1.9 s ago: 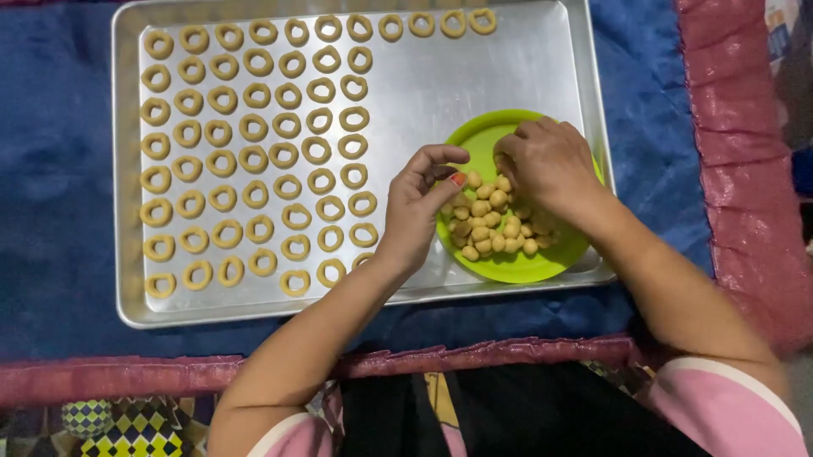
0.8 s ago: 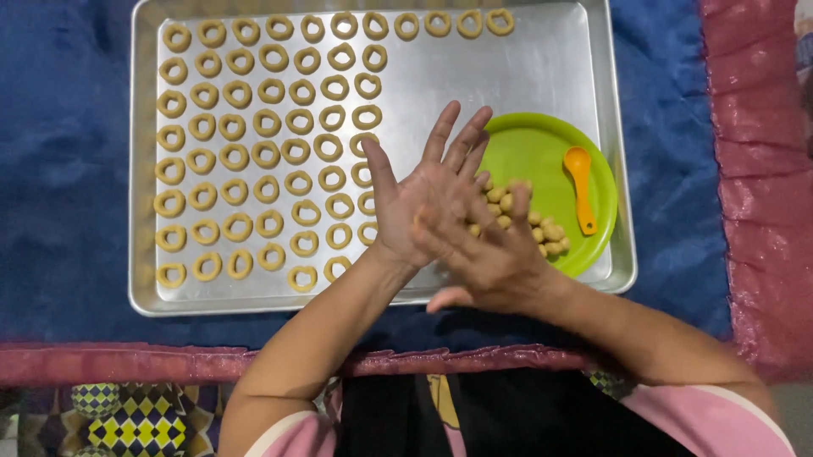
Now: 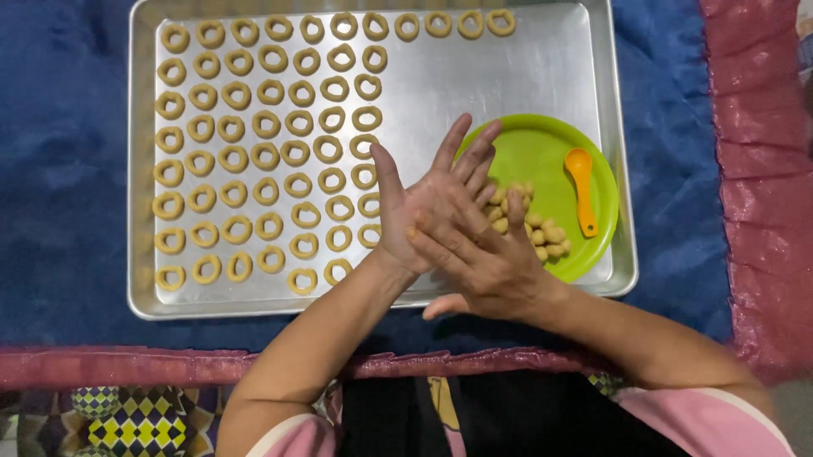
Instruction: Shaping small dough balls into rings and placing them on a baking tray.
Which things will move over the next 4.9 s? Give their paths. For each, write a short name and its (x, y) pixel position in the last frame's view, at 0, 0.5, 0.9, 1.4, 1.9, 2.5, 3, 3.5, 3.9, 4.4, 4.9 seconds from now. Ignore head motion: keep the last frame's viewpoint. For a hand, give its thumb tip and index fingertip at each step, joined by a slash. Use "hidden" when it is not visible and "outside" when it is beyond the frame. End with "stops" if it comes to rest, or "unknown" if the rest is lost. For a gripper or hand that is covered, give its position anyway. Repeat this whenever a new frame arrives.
small yellow dough piece: (415, 232) (429, 210) (440, 214) (451, 219) (437, 221) (420, 223) (430, 221) (440, 219) (445, 222) (417, 223) (486, 199)
left hand: (368, 144)/(471, 116) (370, 149)/(480, 118) (373, 147)/(482, 120) (374, 146)/(487, 125) (375, 142)/(482, 123) (376, 143)/(485, 124) (375, 146)/(482, 124) (375, 148)/(485, 128) (375, 144)/(490, 124) (376, 147)/(484, 123) (454, 168)/(506, 159)
right hand: (416, 308)/(411, 228) (431, 288)/(426, 199) (432, 288)/(431, 192) (437, 263)/(449, 159) (424, 305)/(410, 224) (423, 318)/(407, 233) (427, 317)/(407, 234) (429, 283)/(424, 185) (438, 284)/(427, 182) (425, 311)/(405, 227) (476, 208)/(478, 186)

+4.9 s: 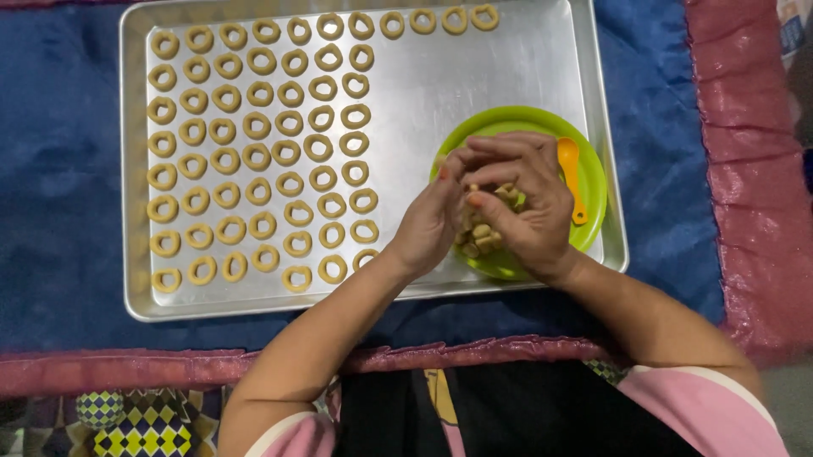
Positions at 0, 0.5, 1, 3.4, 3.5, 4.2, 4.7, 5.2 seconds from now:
small yellow dough piece: (473, 189) (451, 192) (474, 171) (517, 6) (517, 21) stops
small yellow dough piece: hidden hidden hidden (447, 153) (447, 153) (430, 196) (433, 203) (435, 204)
left hand: (441, 161)/(493, 150) (444, 142)/(464, 153) (441, 145)/(443, 136) outside outside (346, 141)/(433, 97) (344, 150)/(442, 111) (340, 151)/(449, 110)
right hand: (463, 199)/(465, 177) (458, 209)/(457, 188) (495, 166)/(485, 152) (523, 1)/(533, 1) (493, 69)/(493, 67) (416, 277)/(417, 181) (410, 281)/(415, 187) (414, 281)/(426, 185)

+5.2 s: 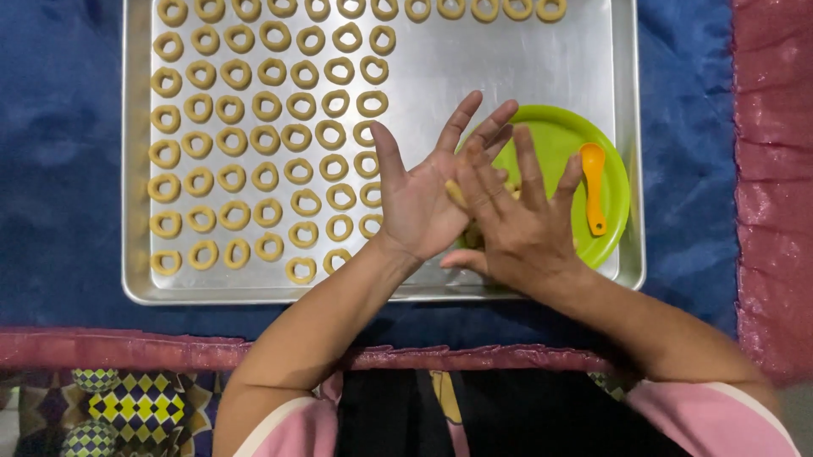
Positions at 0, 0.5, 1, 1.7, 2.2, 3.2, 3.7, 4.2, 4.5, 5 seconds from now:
small yellow dough piece: (456, 193) (445, 198) (435, 198) (437, 198) (444, 201) (456, 209) (440, 210) (424, 211) (426, 212) (465, 210)
left hand: (367, 130)/(480, 95) (371, 128)/(483, 98) (372, 128)/(485, 102) (375, 129)/(490, 105) (378, 134)/(496, 107) (384, 133)/(502, 111) (387, 131)/(503, 110) (386, 132)/(503, 109) (387, 132)/(502, 111) (401, 131)/(515, 117)
right hand: (432, 269)/(451, 172) (429, 273)/(442, 184) (432, 277)/(437, 190) (432, 281)/(432, 187) (435, 296)/(423, 207) (438, 279)/(435, 179) (436, 285)/(424, 199) (436, 291)/(424, 208) (436, 289)/(424, 202) (474, 243)/(479, 140)

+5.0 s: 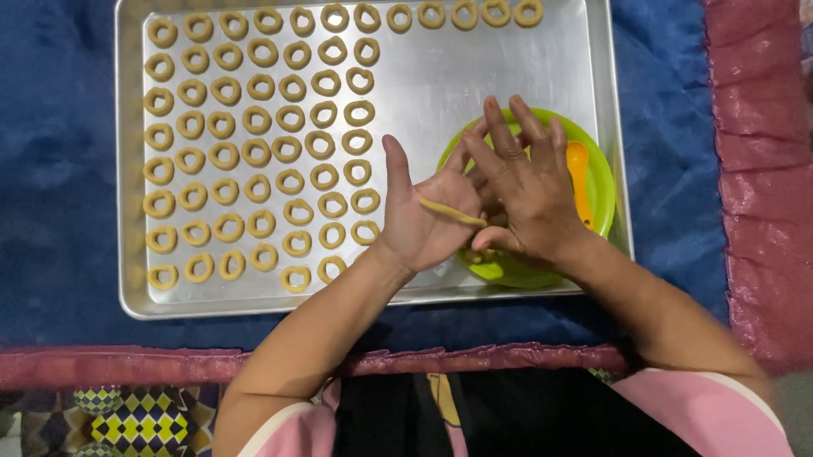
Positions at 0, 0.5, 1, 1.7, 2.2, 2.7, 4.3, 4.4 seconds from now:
small yellow dough piece: (452, 212) (489, 165) (451, 154) (486, 175) (492, 180) (492, 178) hidden hidden
left hand: (382, 137)/(495, 119) (478, 162)/(491, 171) (437, 134)/(462, 139) (474, 159)/(468, 147) (488, 174)/(487, 163) (491, 172)/(490, 158) unknown
right hand: (459, 244)/(459, 143) (493, 169)/(495, 145) (453, 200)/(453, 192) (505, 158)/(505, 148) (493, 162)/(493, 153) (493, 172)/(495, 160) unknown

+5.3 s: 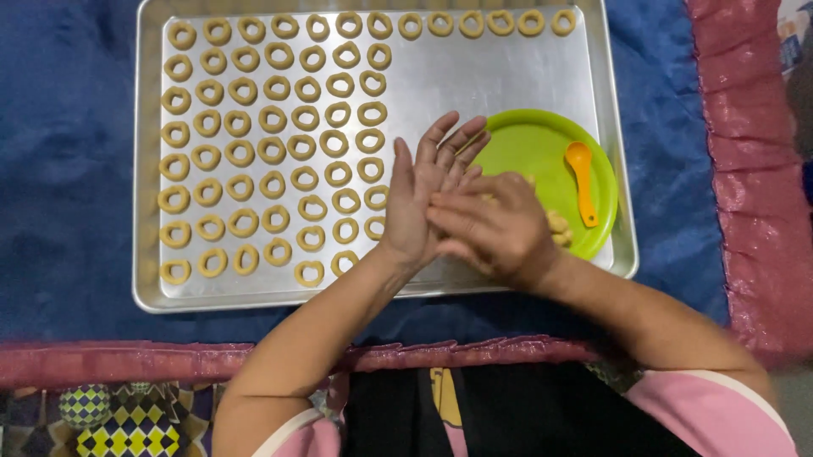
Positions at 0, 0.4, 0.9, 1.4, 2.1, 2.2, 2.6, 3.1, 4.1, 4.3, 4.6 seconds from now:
small yellow dough piece: hidden (443, 189) (434, 193) (425, 203) (413, 218) (429, 201) (436, 210) (440, 207) (423, 208) (421, 202) (439, 209)
left hand: (392, 139)/(455, 112) (350, 143)/(450, 100) (356, 145)/(454, 105) (361, 140)/(458, 108) (364, 140)/(460, 110) (364, 141)/(463, 110) (371, 142)/(476, 119) (369, 143)/(474, 116) (374, 140)/(476, 120) stops
right hand: (437, 237)/(433, 199) (424, 274)/(427, 184) (422, 278)/(424, 195) (421, 282)/(420, 201) (417, 294)/(411, 214) (420, 276)/(422, 191) (427, 281)/(430, 190) (423, 276)/(422, 188) (418, 288)/(413, 203) (417, 285)/(412, 202) (426, 275)/(425, 178)

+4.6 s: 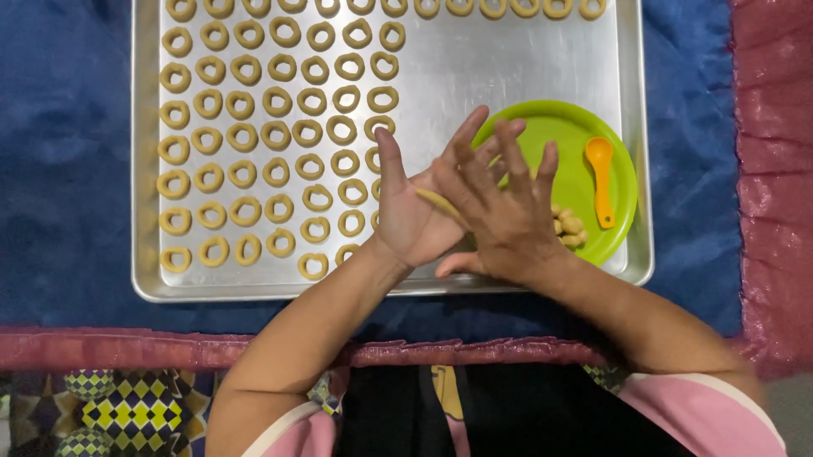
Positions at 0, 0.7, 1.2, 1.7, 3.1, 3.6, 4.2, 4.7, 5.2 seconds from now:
small yellow dough piece: (441, 204) (435, 203) (422, 197) (420, 199) (438, 127) (445, 134) (439, 101) (423, 26) (422, 38)
left hand: (374, 131)/(487, 112) (374, 130)/(487, 111) (372, 130)/(490, 111) (373, 128)/(486, 108) (435, 102)/(444, 94) (425, 108)/(422, 93) (430, 95)/(431, 87) (414, 15)/(419, 6) (410, 23)/(410, 19)
right hand: (425, 273)/(427, 172) (420, 275)/(424, 181) (425, 282)/(420, 184) (417, 287)/(411, 197) (449, 188)/(443, 159) (468, 137)/(467, 121) (448, 90)/(443, 83) (431, 11)/(429, 8) (428, 26)/(430, 19)

